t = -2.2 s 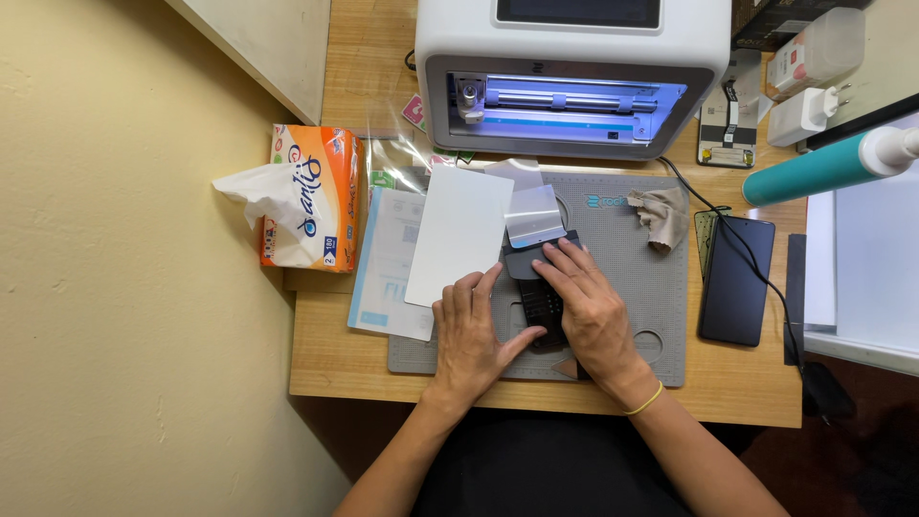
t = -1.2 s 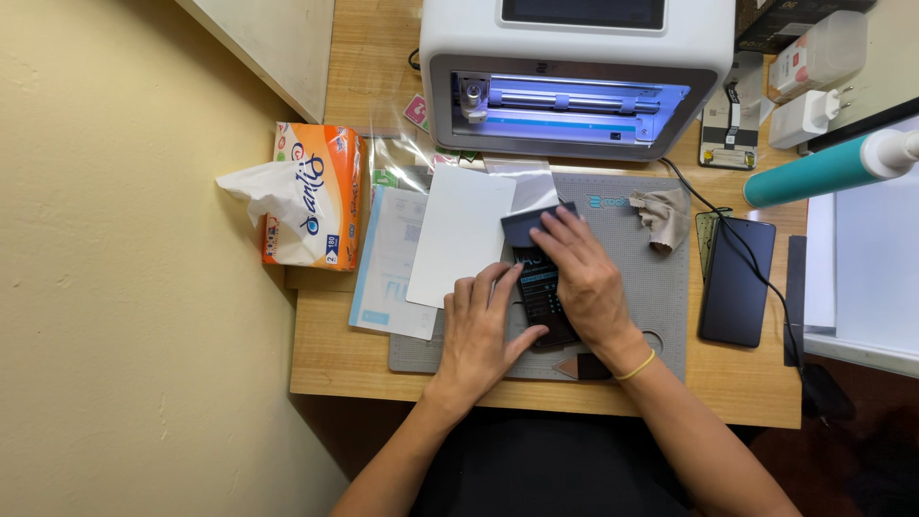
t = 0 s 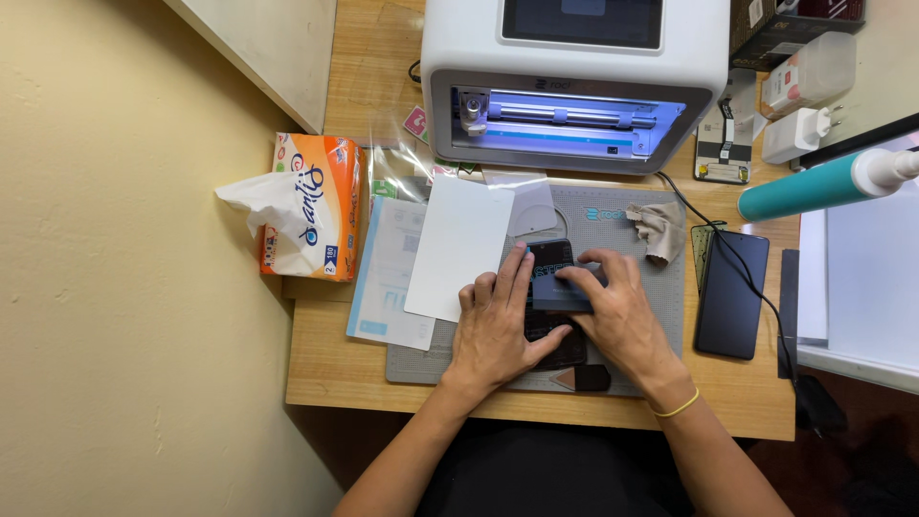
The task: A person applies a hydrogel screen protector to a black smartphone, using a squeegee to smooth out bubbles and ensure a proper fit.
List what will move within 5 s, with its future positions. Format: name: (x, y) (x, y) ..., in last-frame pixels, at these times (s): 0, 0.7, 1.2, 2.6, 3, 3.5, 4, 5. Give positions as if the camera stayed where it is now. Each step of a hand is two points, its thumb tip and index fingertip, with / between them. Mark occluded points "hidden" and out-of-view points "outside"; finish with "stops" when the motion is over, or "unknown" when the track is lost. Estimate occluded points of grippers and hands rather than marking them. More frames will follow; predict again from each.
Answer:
black squeegee card: (566, 292) (567, 269) (567, 265) (583, 265) (570, 268) (567, 268) (577, 250) (550, 245)
left hand: (566, 328)/(530, 257) (569, 330)/(529, 254) (569, 328)/(527, 253) (571, 329)/(528, 253) (569, 330)/(525, 253) (569, 329)/(526, 252) (571, 328)/(525, 252) (567, 329)/(511, 248)
right hand: (562, 305)/(561, 272) (550, 281)/(553, 249) (552, 276)/(554, 245) (566, 271)/(573, 242) (552, 281)/(557, 248) (550, 279)/(551, 249) (565, 240)/(569, 216) (534, 238)/(546, 215)

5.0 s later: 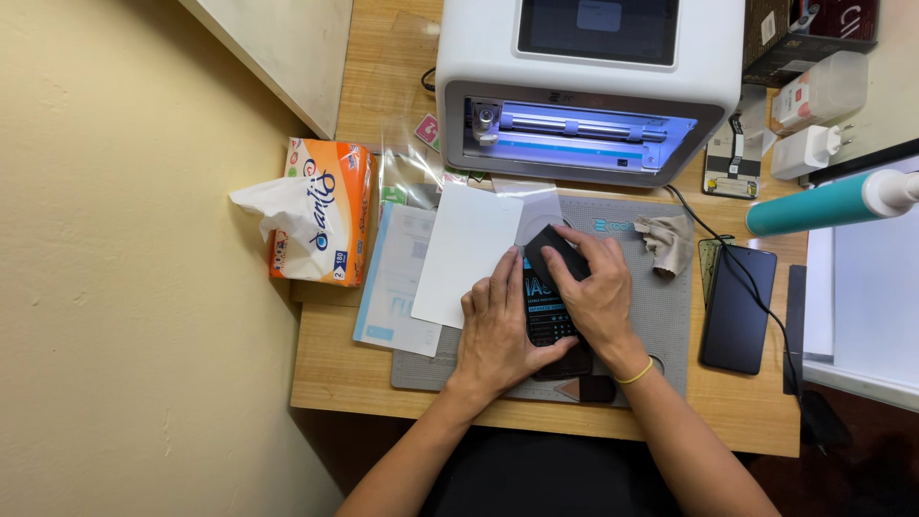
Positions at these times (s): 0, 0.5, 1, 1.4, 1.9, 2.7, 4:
black squeegee card: (559, 257) (547, 255) (546, 267) (543, 266) (547, 315) (547, 350) (592, 235)
left hand: (573, 341)/(520, 259) (579, 345)/(511, 256) (568, 384)/(518, 313) (562, 386)/(525, 331) (560, 386)/(520, 334) (549, 370)/(513, 332) (560, 293)/(549, 257)
right hand: (542, 250)/(555, 227) (531, 253)/(535, 231) (528, 264)/(525, 246) (527, 261)/(522, 243) (532, 308)/(525, 292) (530, 352)/(524, 332) (573, 235)/(588, 207)

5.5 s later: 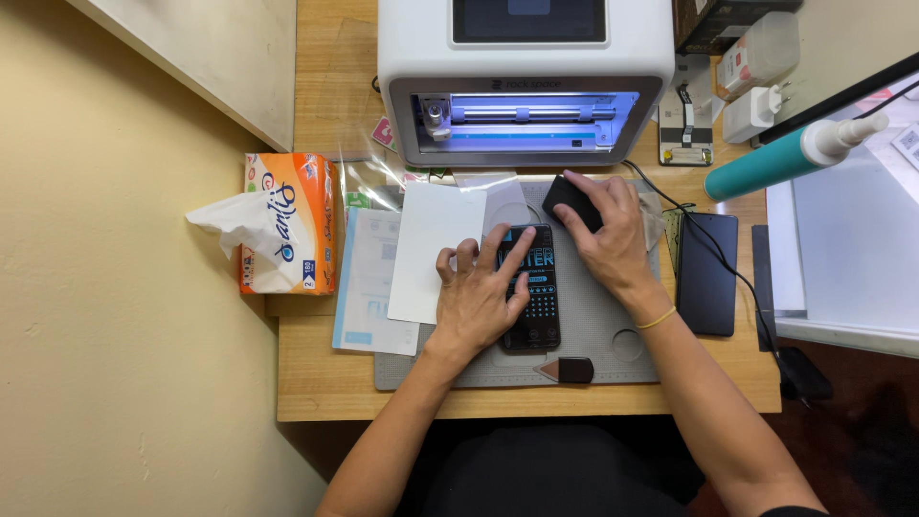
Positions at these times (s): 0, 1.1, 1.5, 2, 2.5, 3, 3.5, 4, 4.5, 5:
black smartphone with printed protector film: (530, 289) (534, 289) (564, 297) (565, 289) (565, 288) (563, 286) (561, 286) (561, 286) (553, 285) (553, 287)
black squeegee card: (574, 204) (586, 194) (591, 274) (550, 282) (546, 276) (549, 276) (545, 267) (538, 266) (537, 254) (530, 243)
left hand: (524, 278)/(530, 230) (527, 277)/(530, 230) (531, 287)/(505, 261) (529, 307)/(511, 266) (526, 307)/(507, 264) (526, 305)/(506, 263) (525, 306)/(499, 269) stops
right hand: (556, 207)/(568, 172) (576, 200)/(577, 166) (587, 279)/(575, 259) (537, 297)/(536, 267) (534, 290)/(535, 261) (537, 290)/(538, 260) (530, 284)/(528, 256) (527, 282)/(523, 258) (530, 248)/(528, 226) (522, 236)/(520, 219)

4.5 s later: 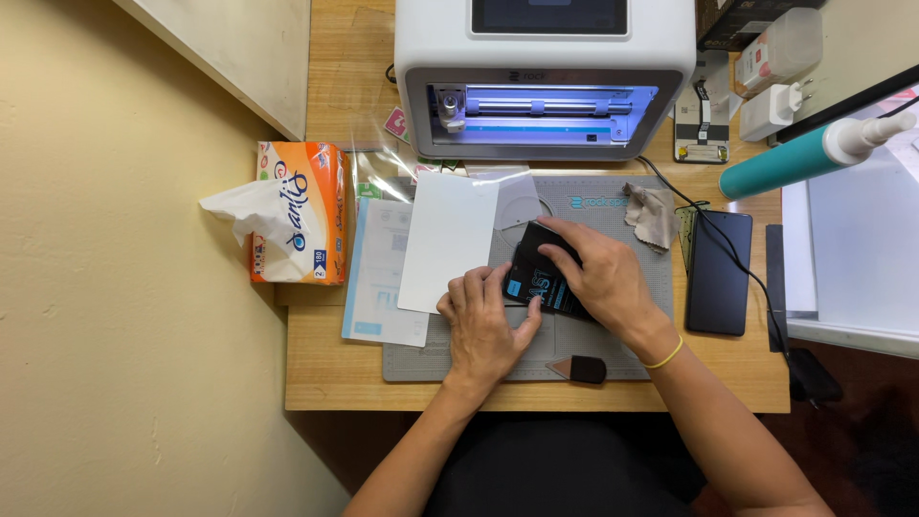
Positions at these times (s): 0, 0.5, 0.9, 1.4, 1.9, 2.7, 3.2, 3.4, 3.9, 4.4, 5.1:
black squeegee card: (549, 250) (542, 239) (539, 242) (530, 253) (519, 277) (585, 236) (628, 258) (554, 257) (554, 247) (623, 217) (600, 220)
left hand: (537, 299)/(508, 267) (536, 300)/(509, 268) (536, 301)/(502, 265) (534, 305)/(490, 255) (534, 310)/(489, 253) (543, 309)/(502, 255) (561, 323)/(518, 258) (536, 322)/(496, 263) (544, 326)/(495, 267) (547, 325)/(517, 271) (550, 322)/(519, 267)
right hand: (542, 244)/(540, 221) (533, 231)/(532, 214) (531, 235)/(530, 216) (521, 251)/(518, 230) (513, 267)/(506, 249) (564, 236)/(585, 213) (613, 254)/(641, 221) (536, 262)/(555, 233) (537, 254)/(555, 223) (608, 216)/(632, 187) (585, 221)/(608, 195)

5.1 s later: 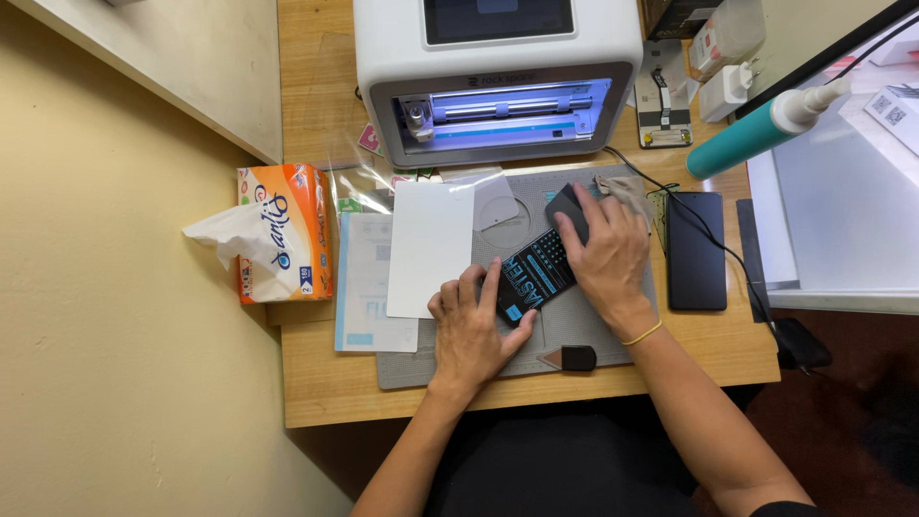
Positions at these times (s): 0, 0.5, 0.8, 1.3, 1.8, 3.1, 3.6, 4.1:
black smartphone with printed protector film: (543, 270) (552, 272) (526, 269) (504, 266) (506, 268) (518, 277) (523, 294) (515, 295)
black squeegee card: (572, 211) (625, 192) (621, 208) (582, 244) (577, 231) (595, 266) (566, 289) (571, 285)
left hand: (533, 314)/(499, 263) (536, 317)/(500, 265) (509, 304)/(500, 234) (553, 293)/(539, 237) (553, 293)/(529, 231) (561, 293)/(515, 246) (515, 335)/(485, 290) (514, 335)/(481, 292)
right hand: (557, 213)/(577, 186) (612, 192)/(634, 161) (603, 214)/(621, 174) (564, 251)/(556, 227) (561, 240)/(555, 213) (578, 269)/(588, 236) (541, 297)/(545, 264) (547, 286)/(555, 254)

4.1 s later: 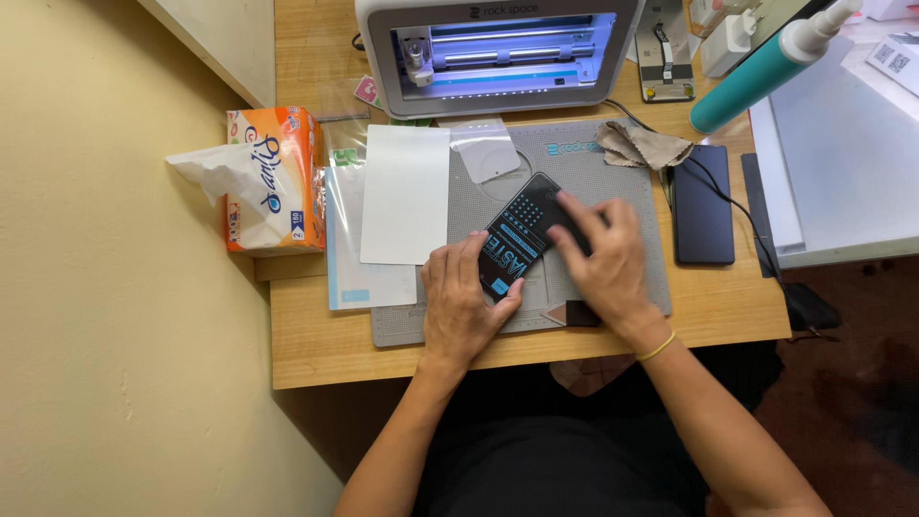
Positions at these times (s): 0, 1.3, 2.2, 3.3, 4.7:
black smartphone with printed protector film: (520, 237) (518, 235) (525, 237) (537, 212) (500, 200)
black squeegee card: (577, 228) (562, 210) (576, 162) (565, 168) (580, 182)
left hand: (518, 281)/(484, 232) (522, 286)/(468, 224) (522, 291)/(469, 229) (495, 254)/(476, 176) (497, 245)/(508, 181)
right hand: (553, 231)/(561, 197) (554, 211)/(544, 207) (572, 172)/(579, 162) (565, 173)/(557, 133) (564, 201)/(563, 146)

